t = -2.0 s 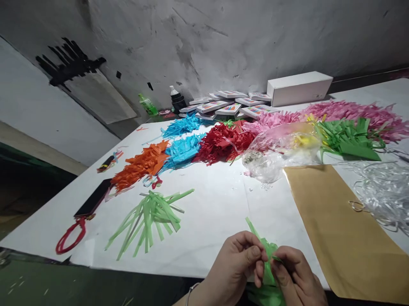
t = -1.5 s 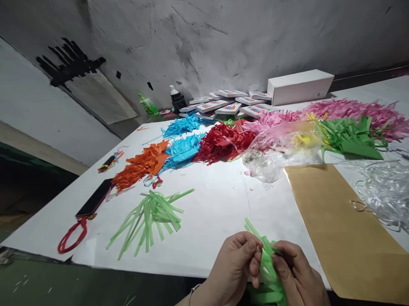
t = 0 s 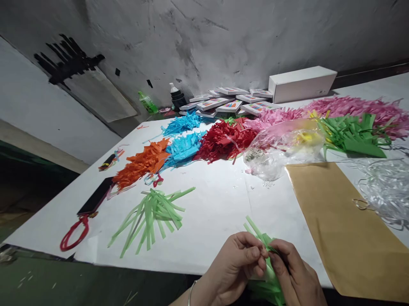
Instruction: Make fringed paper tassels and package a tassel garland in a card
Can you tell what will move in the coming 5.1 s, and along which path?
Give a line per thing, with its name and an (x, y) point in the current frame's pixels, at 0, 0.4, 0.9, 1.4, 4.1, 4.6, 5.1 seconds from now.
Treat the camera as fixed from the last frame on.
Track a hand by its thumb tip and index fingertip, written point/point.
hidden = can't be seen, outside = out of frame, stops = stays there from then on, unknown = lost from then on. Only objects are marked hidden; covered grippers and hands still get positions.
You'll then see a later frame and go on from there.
light green paper tassel: (270, 269) (270, 269) (270, 268) (270, 268) (198, 206) hidden hidden
left hand: (262, 250)/(259, 249) (264, 263)/(257, 256) (264, 262)/(255, 256) (263, 259)/(257, 255) (198, 180)/(207, 171) (298, 138)/(307, 130) (312, 140)/(301, 147)

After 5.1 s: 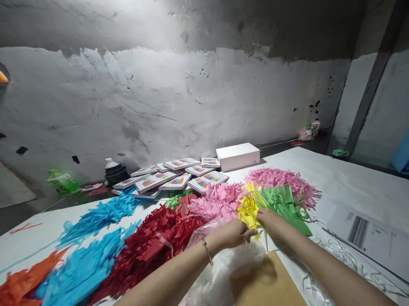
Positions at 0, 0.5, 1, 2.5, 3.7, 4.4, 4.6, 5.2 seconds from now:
stack of yellow fringed paper: (250, 207) (256, 202) (255, 203) (183, 214) outside outside outside outside
left hand: (255, 234)/(249, 244) (262, 227)/(261, 219) (258, 217)/(256, 211) (188, 188)/(185, 194) outside outside outside outside
right hand: (254, 225)/(254, 219) (264, 208)/(265, 205) (261, 217)/(261, 211) (263, 220)/(259, 216) (197, 275)/(201, 261) outside unknown

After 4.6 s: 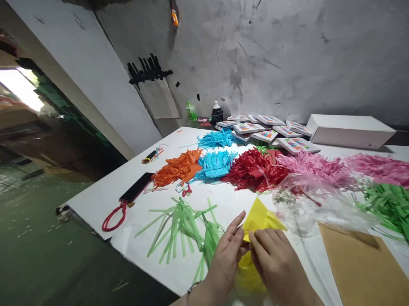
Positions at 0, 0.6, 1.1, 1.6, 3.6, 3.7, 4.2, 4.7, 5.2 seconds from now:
stack of yellow fringed paper: (257, 238) (261, 268) (261, 266) (259, 263) (352, 185) stops
yellow fringed paper sheet: hidden hidden hidden hidden (364, 276) (354, 289) outside (343, 294) (280, 273)
left hand: (244, 229)/(244, 214) (264, 246)/(272, 246) (270, 255)/(273, 244) (264, 260)/(276, 252) (362, 261)/(386, 278) (355, 304)/(356, 296) (288, 256)/(295, 280) (281, 298)/(279, 285) outside
right hand: (253, 250)/(243, 244) (277, 261)/(266, 254) (274, 261)/(268, 260) (278, 264)/(273, 244) (398, 300)/(377, 272) outside/(371, 284) outside unknown

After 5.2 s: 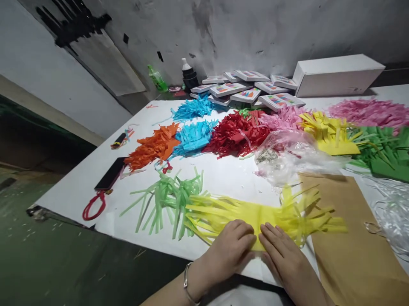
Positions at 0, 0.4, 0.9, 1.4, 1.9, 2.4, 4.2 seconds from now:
left hand: (253, 255)/(259, 246) (251, 241)/(257, 244) (249, 233)/(257, 237) (250, 235)/(257, 238) (243, 224)/(247, 229) (242, 205)/(241, 214) (247, 220)/(252, 225)
right hand: (267, 251)/(260, 237) (273, 251)/(267, 242) (263, 260)/(257, 255) (270, 227)/(269, 209) (275, 231)/(271, 236) (267, 225)/(261, 222) unknown

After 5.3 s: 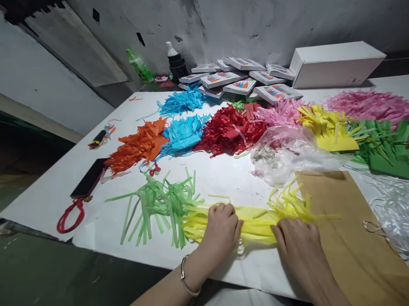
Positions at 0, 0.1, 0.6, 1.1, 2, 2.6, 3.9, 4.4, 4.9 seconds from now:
yellow fringed paper sheet: (256, 225) (256, 225) (255, 229) (253, 230) (254, 233) (249, 234) (254, 229) (268, 231) (289, 246)
left hand: (239, 219)/(237, 226) (240, 219)/(237, 226) (241, 221)/(244, 220) (246, 229)/(249, 233) (238, 229)/(239, 235) (246, 232)/(245, 237) (250, 229)/(247, 232) (257, 250)/(262, 246) (261, 250)/(277, 248)
right hand: (277, 224)/(280, 233) (280, 225)/(279, 228) (274, 234)/(265, 234) (266, 236)/(257, 236) (272, 232)/(269, 237) (262, 237)/(253, 236) (262, 234)/(256, 230) (289, 229)/(282, 224) unknown

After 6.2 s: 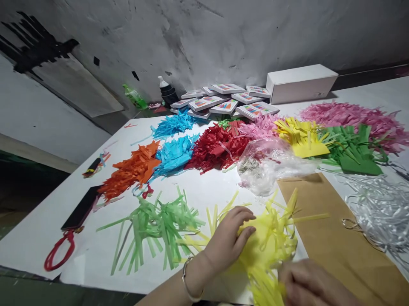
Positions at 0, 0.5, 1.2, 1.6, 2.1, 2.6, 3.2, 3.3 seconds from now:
yellow fringed paper sheet: (265, 242) (255, 237) (256, 243) (259, 241) (255, 247) (255, 255) (253, 251) (254, 252)
small white ribbon loop: hidden hidden hidden (248, 236) (246, 252) hidden hidden hidden
left hand: (253, 232)/(258, 231) (242, 209)/(247, 214) (255, 212)/(255, 216) (246, 231)/(248, 237) (243, 247)/(248, 247) (245, 249)/(248, 258) (250, 254)/(249, 264) (252, 255)/(249, 268)
right hand: (283, 276)/(287, 298) (264, 219)/(266, 232) (269, 228)/(271, 240) (275, 245)/(270, 252) (267, 261)/(265, 270) (267, 275)/(260, 278) (264, 269)/(272, 294) (263, 272)/(273, 295)

